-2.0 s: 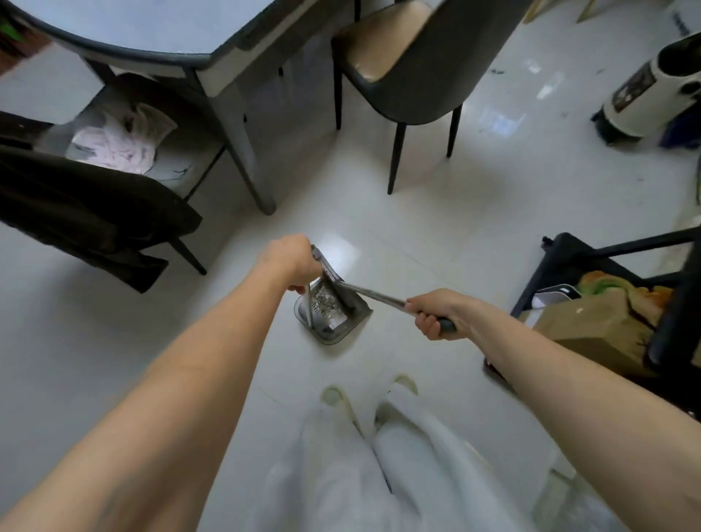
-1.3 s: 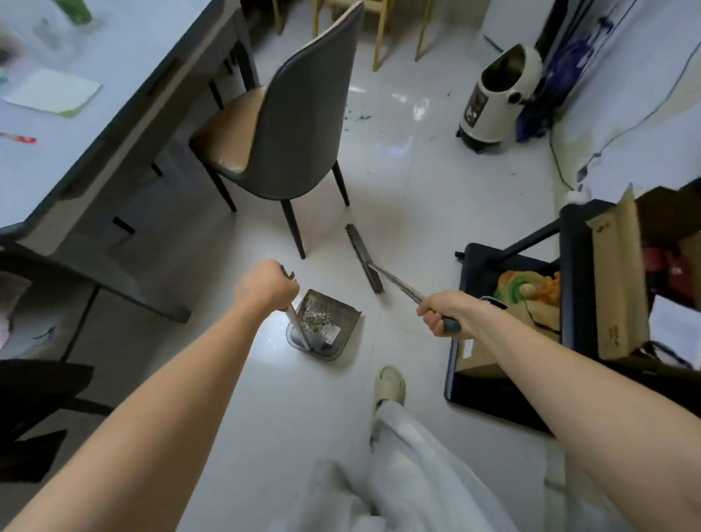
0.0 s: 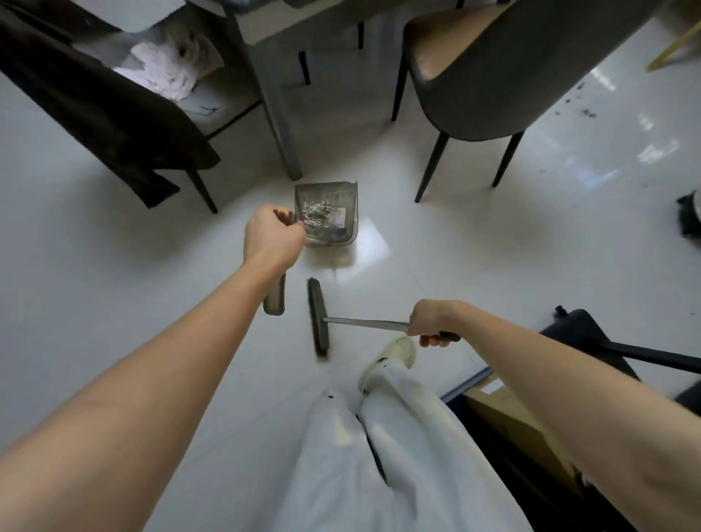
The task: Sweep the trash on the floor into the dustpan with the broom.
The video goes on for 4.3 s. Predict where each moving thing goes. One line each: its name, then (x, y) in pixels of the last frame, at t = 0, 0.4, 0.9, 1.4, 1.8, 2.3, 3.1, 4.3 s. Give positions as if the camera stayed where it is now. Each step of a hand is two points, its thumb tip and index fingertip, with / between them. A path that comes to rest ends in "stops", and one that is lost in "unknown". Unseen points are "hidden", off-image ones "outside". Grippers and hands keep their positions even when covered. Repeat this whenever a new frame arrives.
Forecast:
gray long-handled dustpan: (324, 216) (297, 259) (437, 217) (598, 173) (645, 135) (663, 107) (622, 157) outside
gray broom with metal handle: (345, 321) (339, 334) (481, 259) (624, 193) (677, 153) (683, 161) (603, 173) outside
left hand: (296, 223)/(296, 225) (273, 262)/(286, 246) (411, 203)/(424, 200) (561, 147)/(576, 147) (622, 115)/(642, 119) (638, 95)/(656, 99) (597, 139)/(618, 142) outside
right hand: (415, 329)/(421, 338) (405, 333)/(399, 332) (553, 267)/(543, 268) (686, 212)/(669, 215) outside outside (677, 179)/(660, 184) outside

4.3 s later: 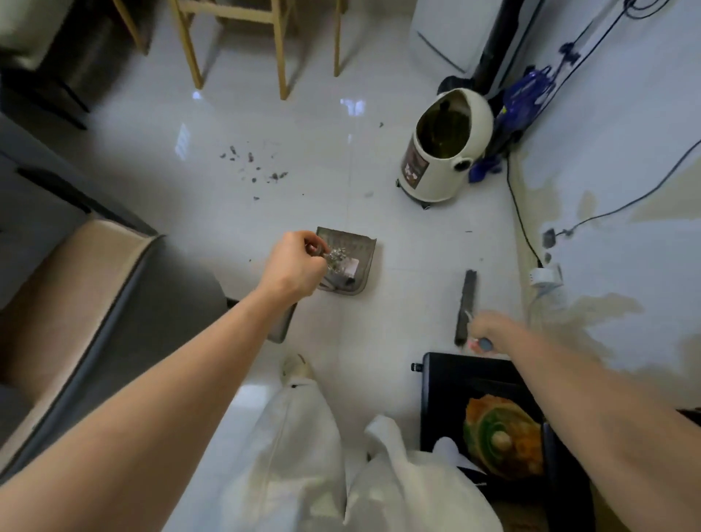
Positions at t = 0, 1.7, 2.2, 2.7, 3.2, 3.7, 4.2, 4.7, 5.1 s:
gray long-handled dustpan: (342, 262) (460, 132) (480, 134) (482, 134) (476, 111) (464, 114) (414, 112) (449, 189) (515, 191)
gray broom with metal handle: (468, 313) (548, 167) (516, 188) (560, 138) (555, 153) (524, 182) (445, 218) (525, 232) (547, 259)
left hand: (309, 259)/(329, 256) (443, 123)/(449, 120) (474, 117)/(475, 113) (491, 102)/(501, 103) (527, 107)/(527, 108) (514, 114)/(509, 114) (455, 121)/(468, 121) (465, 154)/(476, 153) (507, 179)/(517, 179)
right hand: (472, 336)/(464, 332) (537, 204)/(533, 210) (551, 218)/(539, 225) (543, 168)/(549, 159) (555, 183)/(558, 179) (534, 222)/(526, 225) (478, 262)/(470, 270) (530, 271)/(522, 277) (556, 301)/(550, 306)

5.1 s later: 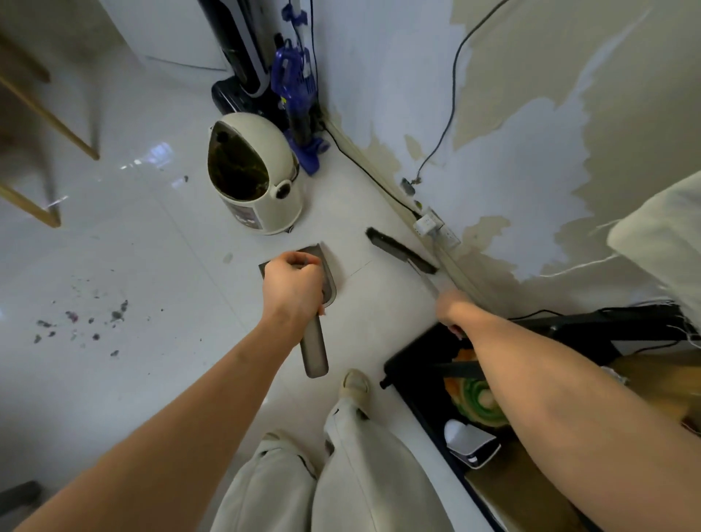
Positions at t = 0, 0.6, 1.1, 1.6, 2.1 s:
gray long-handled dustpan: (325, 280) (306, 260) (240, 305) (281, 270) (348, 241)
gray broom with metal handle: (414, 265) (372, 318) (389, 309) (406, 292) (439, 299)
left hand: (309, 274)/(318, 265) (313, 282)/(325, 277) (294, 295)/(306, 289) (327, 276)/(341, 268) (364, 266)/(377, 262)
right hand: (447, 308)/(446, 309) (425, 372)/(428, 377) (394, 371)/(400, 367) (432, 351)/(426, 358) (441, 353)/(438, 357)

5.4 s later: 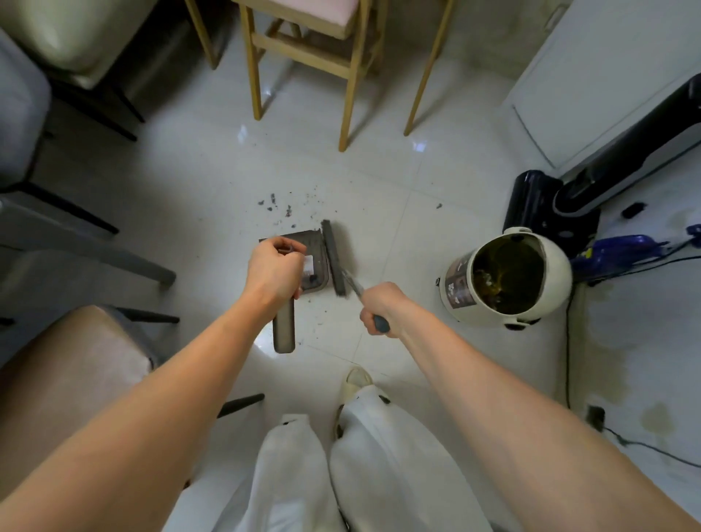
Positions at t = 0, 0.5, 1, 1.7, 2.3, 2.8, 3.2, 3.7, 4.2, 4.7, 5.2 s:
gray long-handled dustpan: (308, 261) (293, 249) (308, 269) (375, 306) (373, 314) (363, 299) (317, 341) (328, 288) (357, 318) (404, 342) (405, 305)
gray broom with metal handle: hidden (373, 292) (350, 336) (514, 465) (425, 446) (414, 444) (337, 401) (347, 413) (407, 450) (558, 528) (551, 451)
left hand: (292, 262)/(305, 255) (282, 258)/(290, 251) (273, 315)/(287, 308) (393, 383)/(407, 382) (401, 381)/(417, 380) (350, 375)/(363, 373) (308, 379)/(320, 378) (286, 357)/(292, 362) (367, 388)/(373, 392) (511, 387)/(509, 383) (520, 321)/(524, 325)

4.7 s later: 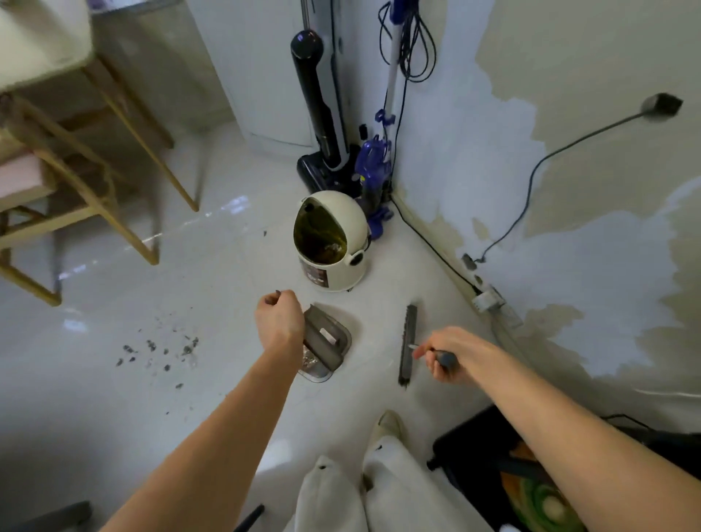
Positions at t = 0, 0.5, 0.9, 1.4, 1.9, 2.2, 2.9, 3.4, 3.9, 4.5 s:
gray long-handled dustpan: (320, 342) (298, 318) (284, 309) (278, 311) (278, 311) (278, 311) (278, 311) (278, 311) (278, 311) (198, 255)
gray broom with metal handle: (411, 347) (371, 308) (334, 281) (374, 268) (383, 273) (395, 282) (436, 300) (411, 271) (360, 227) (296, 236)
cream dome-lidded trash can: (331, 240) (331, 240) (331, 240) (331, 240) (336, 233) (365, 241) (437, 248) stops
left hand: (287, 297)/(290, 296) (275, 255)/(279, 255) (252, 235)/(241, 244) (334, 220)/(335, 223) (362, 233)/(359, 234) (398, 240)/(395, 239) (461, 260)/(459, 258) (413, 227)/(410, 231) (275, 214)/(261, 209) (226, 251)/(228, 246)
right hand: (426, 354)/(417, 360) (393, 311)/(383, 316) (386, 273)/(389, 277) (393, 259)/(391, 262) (394, 272)/(397, 269) (403, 278)/(405, 283) (447, 301)/(447, 307) (459, 294)/(455, 299) (396, 267)/(395, 266) (327, 256)/(323, 260)

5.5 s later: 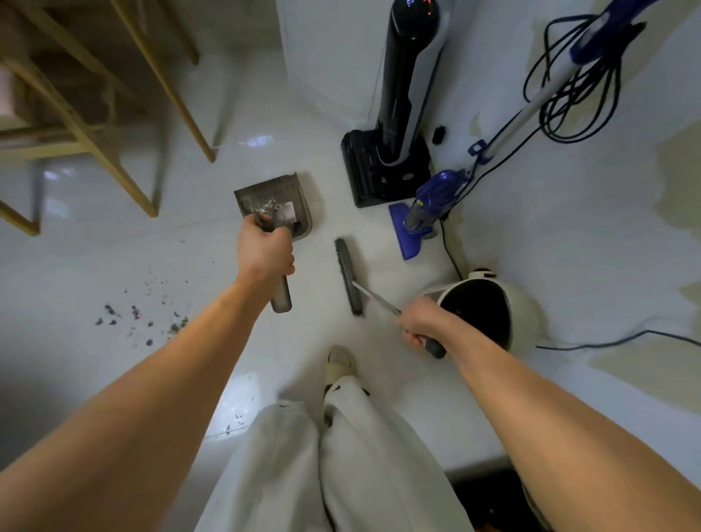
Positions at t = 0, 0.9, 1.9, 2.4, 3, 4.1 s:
gray long-handled dustpan: (274, 210) (158, 283) (164, 431) (121, 473) (112, 370) (151, 153)
gray broom with metal handle: (368, 293) (299, 329) (307, 437) (292, 479) (274, 310) (270, 123)
left hand: (278, 239)/(276, 229) (179, 302)/(177, 294) (170, 451)/(160, 458) (133, 485)/(121, 497) (95, 331)/(72, 338) (128, 167)/(120, 160)
right hand: (398, 323)/(389, 335) (340, 371)/(340, 367) (348, 475)/(342, 473) (321, 519)/(312, 517) (305, 342)/(300, 349) (292, 157)/(287, 159)

